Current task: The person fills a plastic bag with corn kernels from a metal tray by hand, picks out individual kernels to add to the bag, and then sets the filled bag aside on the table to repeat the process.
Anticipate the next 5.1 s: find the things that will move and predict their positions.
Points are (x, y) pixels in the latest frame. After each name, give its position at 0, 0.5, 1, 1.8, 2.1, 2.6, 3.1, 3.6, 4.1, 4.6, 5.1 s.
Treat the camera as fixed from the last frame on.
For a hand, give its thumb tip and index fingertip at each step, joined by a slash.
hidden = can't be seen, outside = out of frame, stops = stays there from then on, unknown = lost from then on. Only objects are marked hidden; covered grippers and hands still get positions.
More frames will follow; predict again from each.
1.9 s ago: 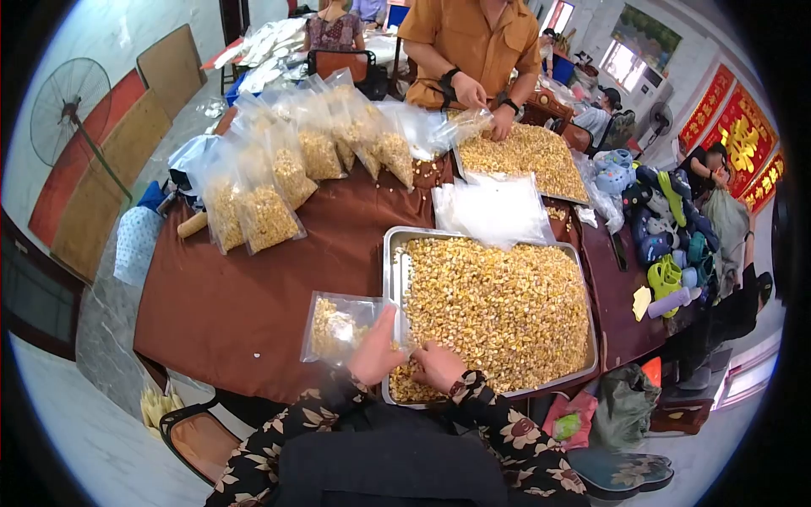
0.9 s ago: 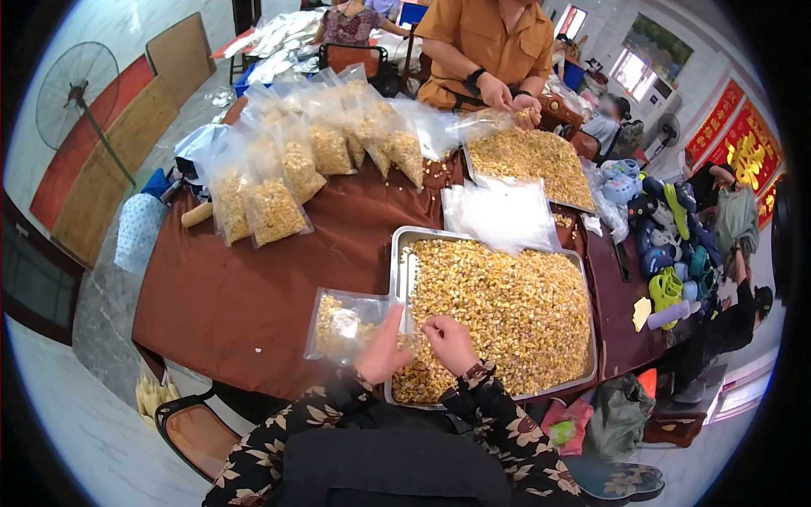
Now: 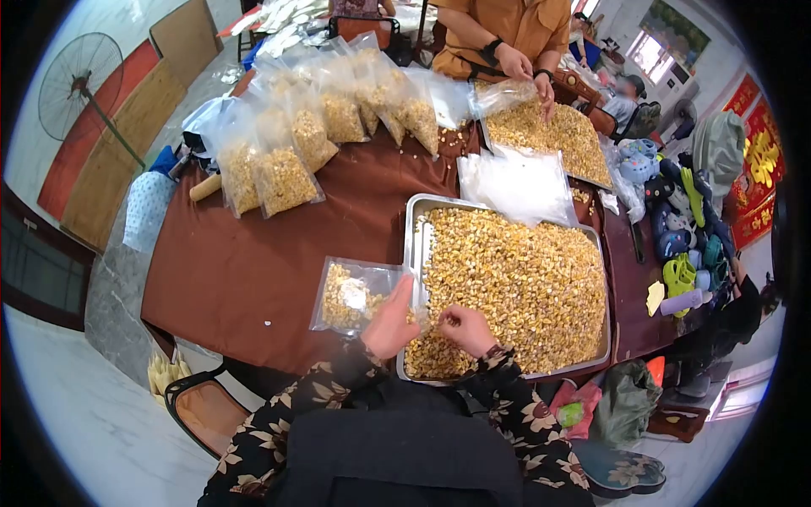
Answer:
clear plastic bag partly filled with corn kernels: (360, 298) (361, 297) (372, 298) (371, 300) (363, 292) (366, 293) (377, 300) (375, 299) (374, 300) (372, 301) (364, 283)
left hand: (416, 324)/(407, 275) (414, 326)/(408, 278) (421, 327)/(417, 281) (427, 333)/(423, 284) (400, 319)/(391, 268) (398, 320)/(393, 268) (413, 330)/(412, 283) (414, 331)/(412, 284) (415, 330)/(413, 284) (410, 328)/(414, 280) (357, 301)/(360, 250)
right hand: (441, 327)/(443, 321) (430, 306)/(426, 293) (435, 362)/(439, 341) (409, 306)/(412, 311) (445, 301)/(443, 298) (416, 353)/(416, 331) (441, 326)/(441, 320) (444, 305)/(440, 295) (438, 360)/(437, 337) (435, 322)/(434, 314) (451, 311)/(446, 305)

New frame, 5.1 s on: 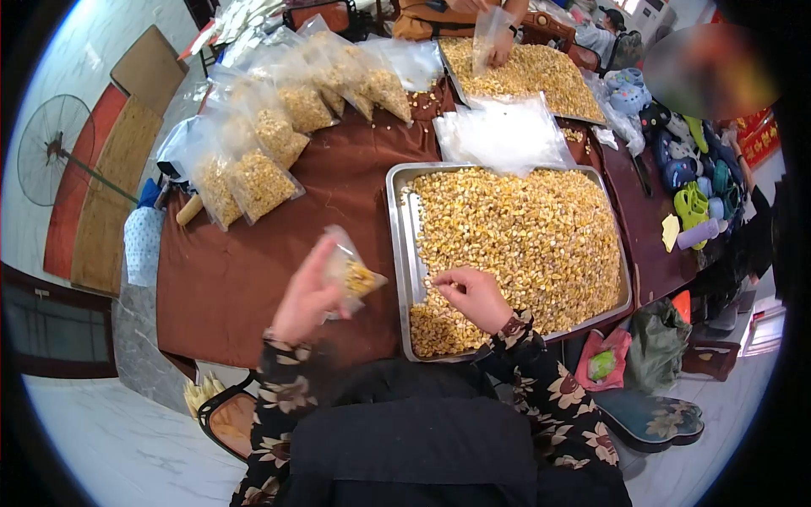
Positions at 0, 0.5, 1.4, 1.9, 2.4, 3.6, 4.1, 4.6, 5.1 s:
clear plastic bag partly filled with corn kernels: (345, 273) (347, 281) (373, 284) stops
left hand: (339, 293)/(336, 239) (375, 307)/(367, 253) (415, 302)/(410, 250) (419, 306)/(412, 253) (427, 313)/(415, 257) stops
right hand: (444, 284)/(440, 279) (428, 333)/(425, 318) (447, 288)/(443, 274) (452, 335)/(450, 309) (439, 297)/(437, 288) (447, 304)/(447, 297) (444, 291)/(441, 276) (449, 335)/(443, 314) (432, 302)/(431, 292)

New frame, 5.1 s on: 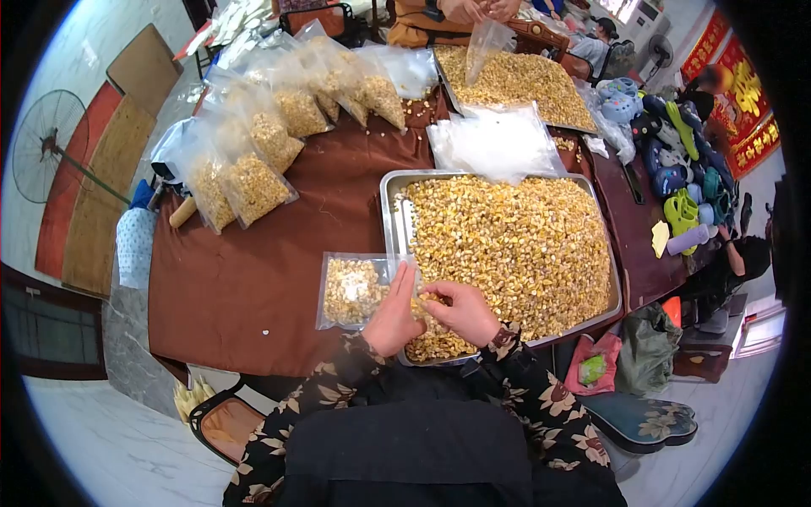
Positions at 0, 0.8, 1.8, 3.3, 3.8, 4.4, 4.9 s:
left hand: (418, 320)/(410, 263) (422, 321)/(405, 267) (418, 319)/(407, 263) (424, 320)/(408, 265) (420, 321)/(409, 266) (381, 310)/(381, 257) (374, 304)/(366, 248)
right hand: (427, 306)/(425, 297) (426, 345)/(424, 323) (447, 322)/(446, 299) (434, 340)/(427, 315) (431, 303)/(429, 299) (411, 293)/(407, 288) (450, 303)/(446, 294)

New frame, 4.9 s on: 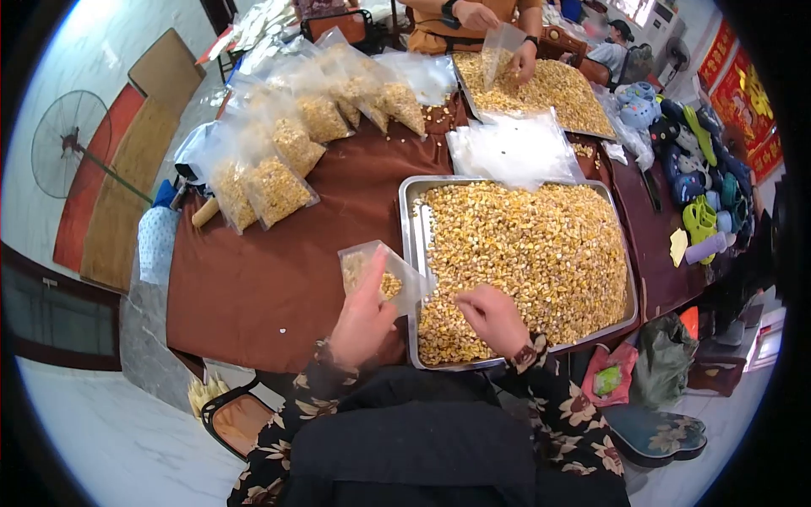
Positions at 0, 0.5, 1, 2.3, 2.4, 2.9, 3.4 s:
clear plastic bag partly filled with corn kernels: (376, 276) (415, 287) (413, 280) (390, 283) (390, 283) (363, 282) (349, 274)
left hand: (387, 304)/(381, 250) (431, 302)/(428, 258) (429, 296)/(434, 264) (430, 300)/(433, 265) (430, 301)/(432, 266) (383, 303)/(388, 263) (343, 301)/(354, 254)
right hand: (463, 307)/(460, 297) (489, 350)/(492, 346) (491, 348)/(493, 340) (484, 352)/(483, 349) (483, 361)/(480, 358) (455, 309)/(449, 299) (437, 307)/(441, 294)

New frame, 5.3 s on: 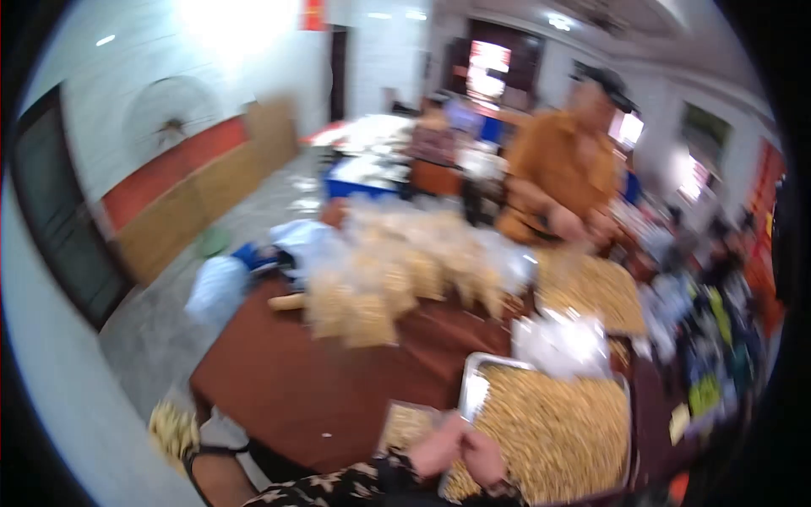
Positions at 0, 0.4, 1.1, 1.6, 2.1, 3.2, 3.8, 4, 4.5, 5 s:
clear plastic bag partly filled with corn kernels: (413, 431) (410, 430) (434, 434) stops
left hand: (457, 442)/(458, 428) (454, 442)/(459, 420) (462, 453)/(478, 424) (465, 454)/(477, 419) (465, 452)/(479, 419) (454, 450)/(472, 419) (465, 452)/(483, 421) (471, 456)/(479, 419) stops
right hand: (463, 442)/(460, 435) (470, 458)/(469, 441) (499, 449)/(494, 452) (488, 435)/(483, 432) (466, 475)/(468, 463) (483, 452)/(485, 446) (475, 461)/(476, 458) (493, 449)/(492, 450) (498, 438)/(493, 436) (465, 480)/(471, 468)

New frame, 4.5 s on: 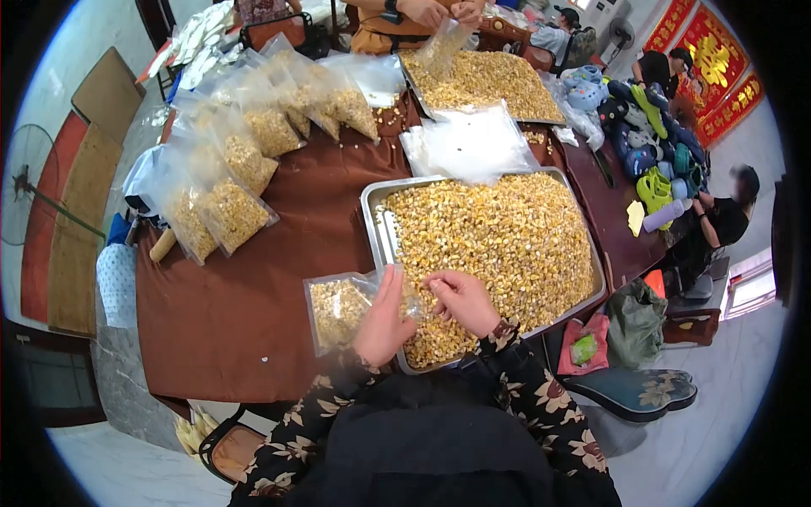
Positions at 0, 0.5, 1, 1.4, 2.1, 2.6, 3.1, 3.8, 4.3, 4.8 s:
right hand: (433, 285)/(427, 282) (425, 342)/(425, 325) (421, 302)/(415, 300) (433, 286)/(424, 286) (423, 345)/(418, 326) (419, 304)/(416, 304) (437, 304)/(435, 297) (435, 319)/(436, 313) (424, 292)/(417, 288) (421, 348)/(415, 324)

